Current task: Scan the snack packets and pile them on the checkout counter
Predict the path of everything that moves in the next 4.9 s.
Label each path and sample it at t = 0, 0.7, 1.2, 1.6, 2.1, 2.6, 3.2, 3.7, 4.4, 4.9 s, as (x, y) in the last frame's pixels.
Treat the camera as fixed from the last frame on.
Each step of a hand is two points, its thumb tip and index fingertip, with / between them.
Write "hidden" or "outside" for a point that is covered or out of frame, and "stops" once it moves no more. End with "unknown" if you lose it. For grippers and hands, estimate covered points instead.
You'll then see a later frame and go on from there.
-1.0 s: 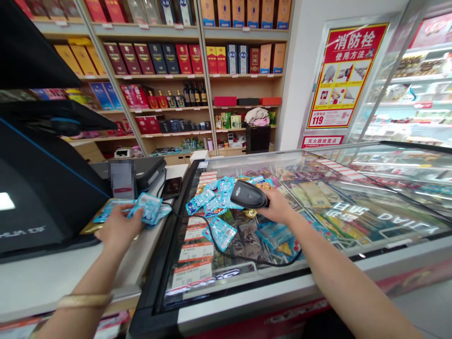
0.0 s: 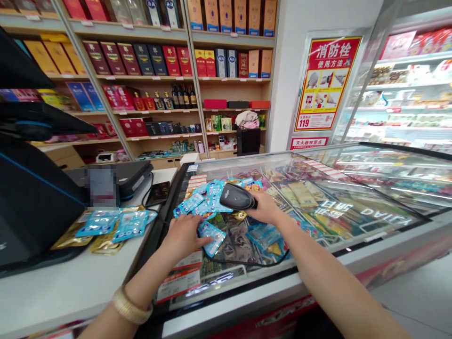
blue snack packet: (212, 237) (217, 224) (198, 195) (198, 197) (198, 198) (199, 195) (116, 217) (120, 220) stops
blue snack packet: hidden hidden hidden hidden hidden hidden (189, 206) (189, 206) (192, 200) (190, 193)
left hand: (209, 238)/(204, 224) (211, 224)/(205, 221) (206, 204)/(200, 199) (203, 205)/(200, 200) (204, 206)/(200, 201) (199, 204)/(196, 202) (108, 214)/(98, 222) (167, 204)/(161, 197) (191, 208)/(184, 194) (195, 199)/(193, 193)

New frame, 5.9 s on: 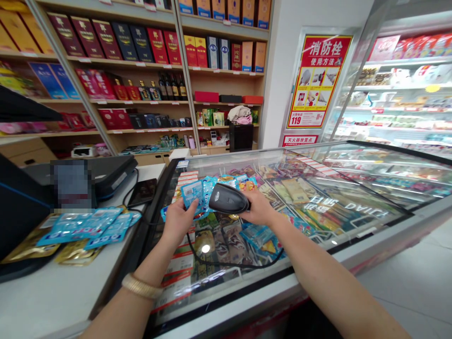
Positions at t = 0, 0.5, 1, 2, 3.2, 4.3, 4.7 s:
blue snack packet: (192, 195) (169, 189) (73, 221) (79, 224) (79, 224) (79, 224) hidden
blue snack packet: hidden hidden hidden (187, 208) (175, 191) (185, 194) (104, 194)
left hand: (197, 200)/(197, 201) (173, 195)/(164, 186) (73, 219)/(58, 221) (171, 218)/(171, 202) (181, 197)/(175, 195) (192, 199)/(186, 198) (107, 198)/(91, 195)

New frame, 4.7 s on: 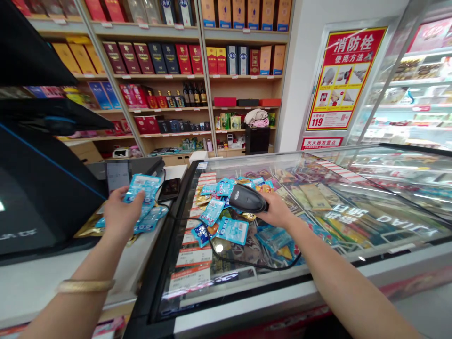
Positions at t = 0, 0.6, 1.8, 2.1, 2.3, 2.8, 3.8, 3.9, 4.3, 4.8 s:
blue snack packet: (143, 188) (107, 207) (107, 207) (107, 207) (107, 207) (107, 207) (107, 207) (107, 207) (107, 207) hidden
blue snack packet: (213, 211) (213, 211) (207, 196) (200, 189) (202, 190) (204, 191) (205, 190) (205, 190) (198, 186) (101, 203)
left hand: (144, 192)/(132, 188) (104, 207)/(85, 202) (209, 202)/(201, 199) (209, 197)/(204, 194) (210, 196)/(205, 197) (212, 196)/(207, 197) (212, 197)/(208, 198) (212, 197)/(208, 197) (201, 192)/(195, 191) (100, 207)/(86, 205)

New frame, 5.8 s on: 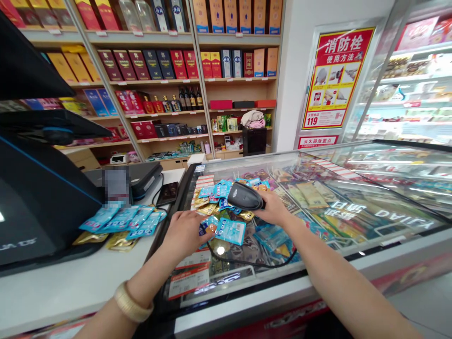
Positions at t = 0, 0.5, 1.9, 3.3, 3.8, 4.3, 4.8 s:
blue snack packet: (208, 226) (204, 207) (200, 194) (96, 211) (100, 216) stops
left hand: (212, 233)/(208, 221) (211, 217)/(206, 209) (208, 200)/(205, 199) (92, 219)/(83, 218) (93, 223)/(64, 213) (228, 222)/(228, 211) (231, 240)/(238, 220)

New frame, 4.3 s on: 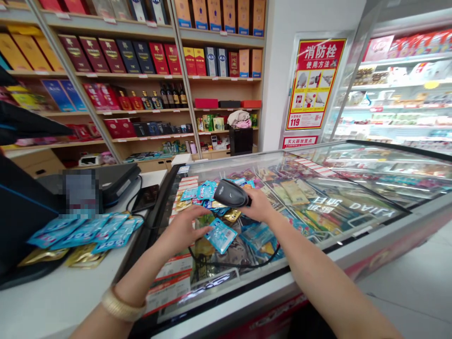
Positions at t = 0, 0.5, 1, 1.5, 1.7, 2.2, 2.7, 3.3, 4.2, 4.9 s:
black barcode scanner: (232, 194) (232, 193) (233, 193) (227, 201) (224, 205) (223, 204) (225, 202) (228, 199) (234, 190) (232, 192)
blue snack packet: (220, 235) (221, 238) (208, 226) (184, 199) (181, 199) (185, 199) (183, 199) (117, 207) (118, 210) (118, 210)
blue snack packet: hidden hidden hidden hidden hidden hidden hidden (206, 191) (205, 190) (189, 195)
left hand: (211, 226)/(212, 215) (216, 245)/(223, 223) (206, 236)/(203, 229) (198, 206)/(193, 203) (195, 203)/(191, 203) (198, 205)/(193, 203) (196, 205)/(192, 202) (119, 208)/(115, 208) (205, 193)/(203, 182) (193, 199)/(186, 197)
right hand: (237, 206)/(237, 201) (237, 205)/(235, 199) (238, 206)/(233, 197) (232, 215)/(231, 210) (231, 219)/(228, 213) (231, 218)/(227, 212) (231, 217)/(228, 210) (233, 213)/(230, 206) (239, 204)/(238, 199) (237, 205)/(236, 200)

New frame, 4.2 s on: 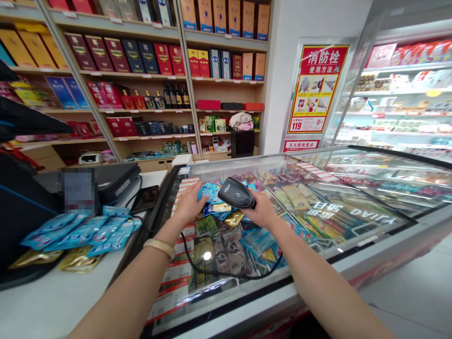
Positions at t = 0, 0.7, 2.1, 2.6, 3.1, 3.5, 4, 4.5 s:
black barcode scanner: (236, 194) (234, 196) (226, 208) (226, 209) (233, 200) (234, 200) (237, 194) (235, 195)
blue snack packet: (206, 193) (189, 198) (184, 200) (184, 201) (135, 194) (122, 209) (137, 205) (137, 205)
left hand: (206, 196)/(204, 184) (193, 201)/(186, 199) (195, 204)/(190, 199) (195, 204)/(189, 200) (138, 199)/(120, 192) (122, 206)/(109, 204) (179, 193)/(173, 185) (219, 214)/(214, 195)
right hand: (241, 208)/(239, 203) (238, 209)/(237, 204) (232, 222)/(229, 215) (232, 222)/(229, 214) (237, 213)/(235, 207) (237, 213)/(235, 206) (242, 207)/(240, 201) (240, 208)/(237, 200)

